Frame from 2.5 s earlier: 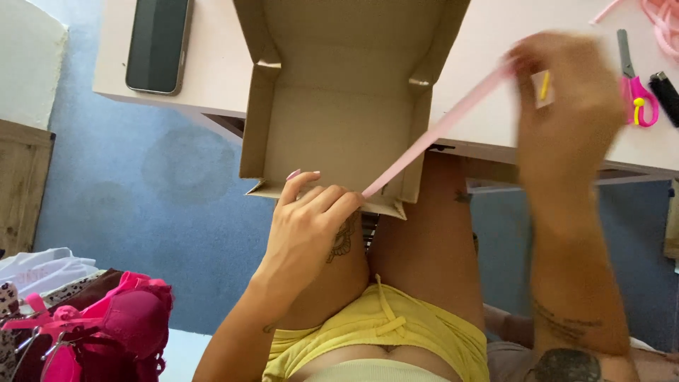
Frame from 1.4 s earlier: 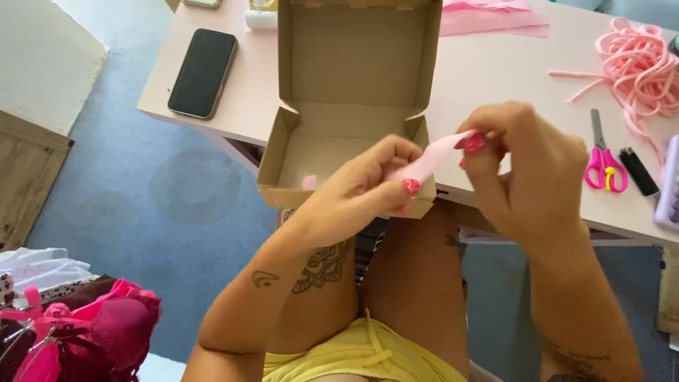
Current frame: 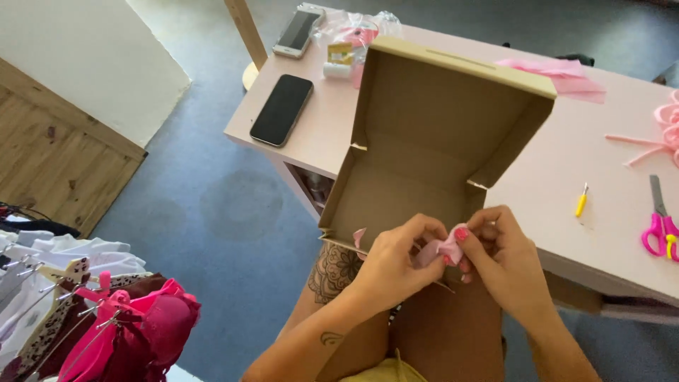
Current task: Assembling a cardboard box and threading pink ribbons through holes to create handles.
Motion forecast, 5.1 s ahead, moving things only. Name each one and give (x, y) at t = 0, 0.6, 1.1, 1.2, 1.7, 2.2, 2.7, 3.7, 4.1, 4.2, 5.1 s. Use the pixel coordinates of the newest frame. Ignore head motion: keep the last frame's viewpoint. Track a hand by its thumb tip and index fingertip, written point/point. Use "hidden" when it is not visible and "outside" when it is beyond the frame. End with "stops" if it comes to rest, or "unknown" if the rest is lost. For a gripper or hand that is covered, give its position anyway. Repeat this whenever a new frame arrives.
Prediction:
brown cardboard box: (419, 164) (422, 172) (421, 175) (420, 176) (419, 179) (430, 179) (433, 184) (448, 186) (452, 189) (451, 191) (431, 183)
pink ribbon handle: (440, 249) (437, 244) (443, 255) (445, 257) (449, 248) (462, 255) (468, 249) (466, 247) (473, 249) (468, 263) (459, 298)
left hand: (441, 259)/(442, 240) (429, 242)/(443, 238) (430, 249)/(441, 258) (433, 252)/(445, 258) (444, 264)/(454, 236) (445, 275)/(443, 241) (439, 264)/(442, 269) (436, 269)/(444, 253) (414, 282)/(416, 270) (413, 272)/(420, 272) (453, 277)/(459, 268)
right hand: (460, 233)/(467, 236) (446, 256)/(468, 224) (454, 244)/(459, 254) (451, 245)/(452, 252) (474, 240)/(469, 242) (489, 230)/(477, 242) (494, 220)/(496, 232) (490, 197)/(482, 205) (523, 203)/(546, 184) (560, 232)/(605, 216) (425, 331)/(432, 326)

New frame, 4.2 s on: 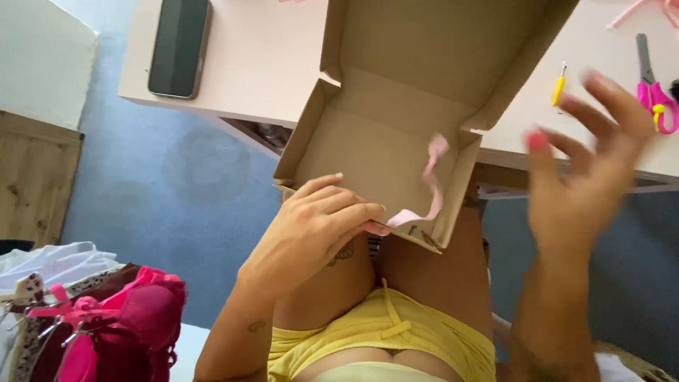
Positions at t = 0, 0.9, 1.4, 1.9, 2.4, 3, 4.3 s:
brown cardboard box: (401, 111) (381, 105) (371, 92) (364, 114) (363, 103) (406, 132) (448, 146)
pink ribbon handle: (433, 196) (433, 228) (443, 226) (424, 256) (429, 252) (472, 290) (505, 281)
left hand: (372, 222)/(380, 218) (423, 209)/(428, 198) (418, 195)/(422, 189) (281, 169)/(273, 129) (301, 110)/(227, 57) (305, 135)/(270, 73) (332, 170)/(308, 117)
right hand: (537, 136)/(594, 103) (402, 270)/(409, 263) (402, 274)/(414, 264) (395, 291)/(401, 292) (481, 176)/(533, 112) (496, 218)/(517, 129) (523, 132)/(557, 77)

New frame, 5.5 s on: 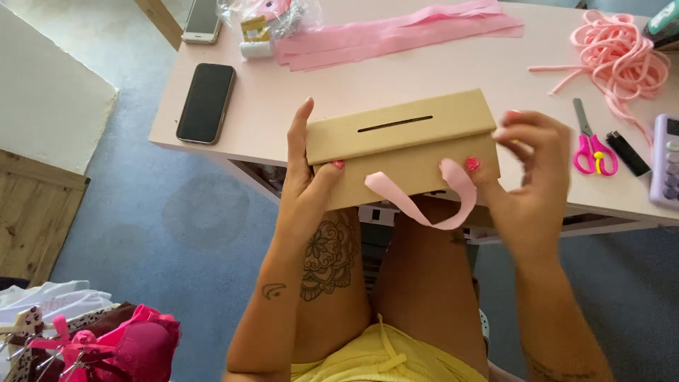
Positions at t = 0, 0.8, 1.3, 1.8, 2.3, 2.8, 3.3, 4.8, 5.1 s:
brown cardboard box: (401, 146) (395, 152) (403, 159) (392, 178) (400, 171) (409, 252) (422, 250) (370, 309) (367, 308)
pink ribbon handle: (430, 221) (384, 180) (383, 181) (363, 184) (347, 186) (439, 278) (456, 288) (381, 294) (377, 294)
left hand: (333, 168)/(312, 104) (336, 174)/(310, 114) (396, 192)/(376, 156) (360, 106)/(375, 108) (336, 168)/(357, 146) (369, 232)/(367, 258) (381, 257)/(376, 273) (354, 375)/(372, 330) (350, 355)/(355, 345)
right hand: (476, 155)/(496, 144) (381, 164)/(405, 151) (404, 116)/(406, 140) (399, 113)/(408, 91) (424, 231)/(409, 203) (406, 279)/(380, 249) (417, 269)/(412, 292) (387, 378)/(375, 363) (375, 380)/(374, 353)

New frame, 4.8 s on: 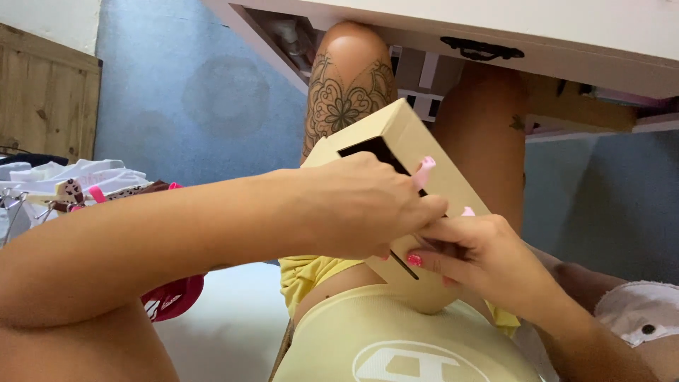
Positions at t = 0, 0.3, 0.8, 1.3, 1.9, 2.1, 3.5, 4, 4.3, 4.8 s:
brown cardboard box: (408, 191) (404, 191) (404, 198) (398, 203) (388, 227) (387, 229) (383, 210) (398, 202) (394, 198) (392, 212)
pink ribbon handle: (424, 175) (418, 175) (412, 176) (416, 179) (378, 215) (376, 215) (377, 199) (389, 182) (386, 178) (411, 217)
left hand: (386, 254)/(411, 212) (382, 236)/(388, 226) (388, 241)/(403, 223) (406, 224)/(425, 224) (376, 278)/(404, 257) (369, 281)/(421, 230) (406, 261)/(399, 257) (396, 248)/(407, 223) (401, 246)/(406, 224) (388, 263)/(424, 213)
right hand: (420, 260)/(409, 245) (407, 260)/(407, 236) (417, 256)/(429, 233) (433, 256)/(407, 220) (418, 293)/(400, 265) (420, 294)/(388, 265) (405, 264)/(393, 231) (412, 244)/(406, 212) (417, 238)/(396, 204) (419, 265)/(399, 244)

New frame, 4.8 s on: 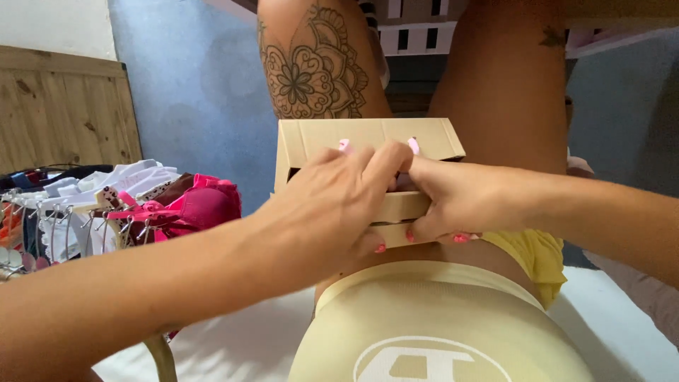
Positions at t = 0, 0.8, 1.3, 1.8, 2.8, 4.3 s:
brown cardboard box: (371, 178) (361, 175) (371, 161) (372, 161) (378, 165) (351, 168)
pink ribbon handle: (395, 180) (400, 146) (392, 144) (392, 138) (399, 146) (353, 161)
yellow seam ripper: hidden hidden hidden hidden (420, 197) (465, 161)
left hand: (370, 237)/(401, 176) (354, 231)/(363, 191) (352, 221)/(334, 181) (366, 215)/(359, 176) (374, 221)/(369, 182) (366, 222)/(375, 193)
right hand: (410, 234)/(391, 210) (394, 234)/(391, 198) outside unknown

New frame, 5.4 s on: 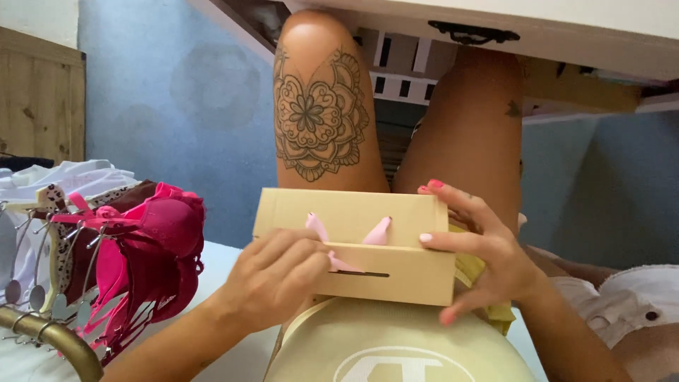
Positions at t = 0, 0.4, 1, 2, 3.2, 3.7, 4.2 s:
brown cardboard box: (355, 244) (350, 250) (331, 251) (381, 203) (326, 202) (338, 220) (341, 219)
pink ribbon handle: (337, 257) (342, 293) (401, 319) (413, 328) (321, 279) (322, 289) (345, 284)
left hand: (322, 265)/(325, 265) (321, 316)/(310, 333) (380, 340)/(404, 326) (376, 310)/(341, 204) (219, 243)/(227, 219) (228, 209)/(243, 199) (287, 267)/(288, 203)
right hand: (442, 323)/(426, 244) (427, 296)/(438, 221) (373, 283)/(324, 242) (428, 295)/(437, 252) (396, 277)/(435, 179) (402, 281)/(436, 208) (421, 228)/(443, 139)

